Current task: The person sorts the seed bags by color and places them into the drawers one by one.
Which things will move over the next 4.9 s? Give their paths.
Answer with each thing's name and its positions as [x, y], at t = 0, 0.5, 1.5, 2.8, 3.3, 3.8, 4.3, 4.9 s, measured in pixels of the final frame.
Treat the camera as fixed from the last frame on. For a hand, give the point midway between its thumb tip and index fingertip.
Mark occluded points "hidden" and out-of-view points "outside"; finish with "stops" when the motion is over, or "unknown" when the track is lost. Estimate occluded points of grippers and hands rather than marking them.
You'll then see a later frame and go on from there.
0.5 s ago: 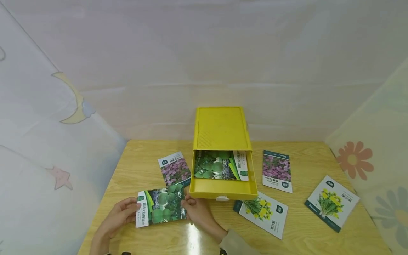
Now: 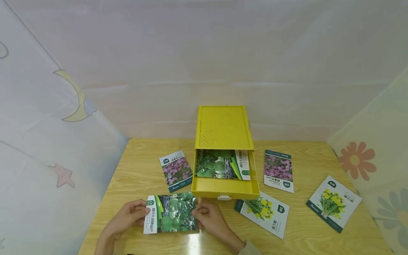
green gourd seed packet: [171, 213] [181, 218] [206, 227] [220, 232] [224, 230] [224, 220] [225, 209] [226, 193]
left hand: [153, 211] [162, 217] [186, 224] [191, 228] [190, 229] [191, 222] [193, 211] [197, 208]
right hand: [196, 216] [208, 221] [237, 225] [258, 229] [261, 229] [263, 221] [265, 210] [264, 195]

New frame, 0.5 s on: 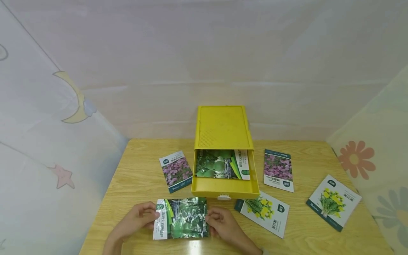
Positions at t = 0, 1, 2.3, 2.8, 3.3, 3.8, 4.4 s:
green gourd seed packet: [181, 218] [207, 227] [220, 232] [224, 229] [224, 220] [225, 208] [226, 192]
left hand: [162, 217] [186, 224] [192, 228] [190, 229] [191, 222] [193, 211] [197, 208]
right hand: [208, 221] [237, 225] [258, 228] [260, 229] [262, 220] [264, 209] [264, 194]

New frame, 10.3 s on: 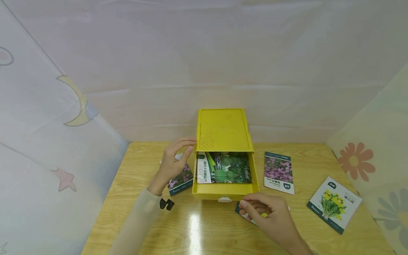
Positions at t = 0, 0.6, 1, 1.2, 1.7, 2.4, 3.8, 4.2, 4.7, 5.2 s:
right hand: [246, 204] [239, 206] [236, 204] [235, 203] [234, 203] [234, 203] [233, 192] [232, 190] [232, 188] [233, 185]

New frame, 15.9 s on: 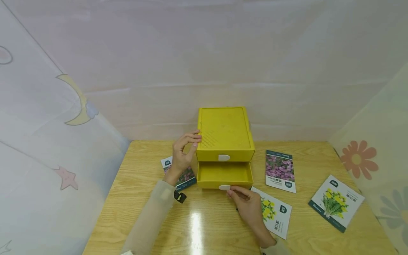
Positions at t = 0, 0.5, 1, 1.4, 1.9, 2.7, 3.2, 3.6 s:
yellow drawer with white handle: [224, 175] [225, 177] [226, 179] [226, 181] [226, 183] [225, 185] stops
right hand: [233, 191] [234, 195] [234, 201] [234, 206] [234, 209] [235, 213] [235, 215] [235, 217]

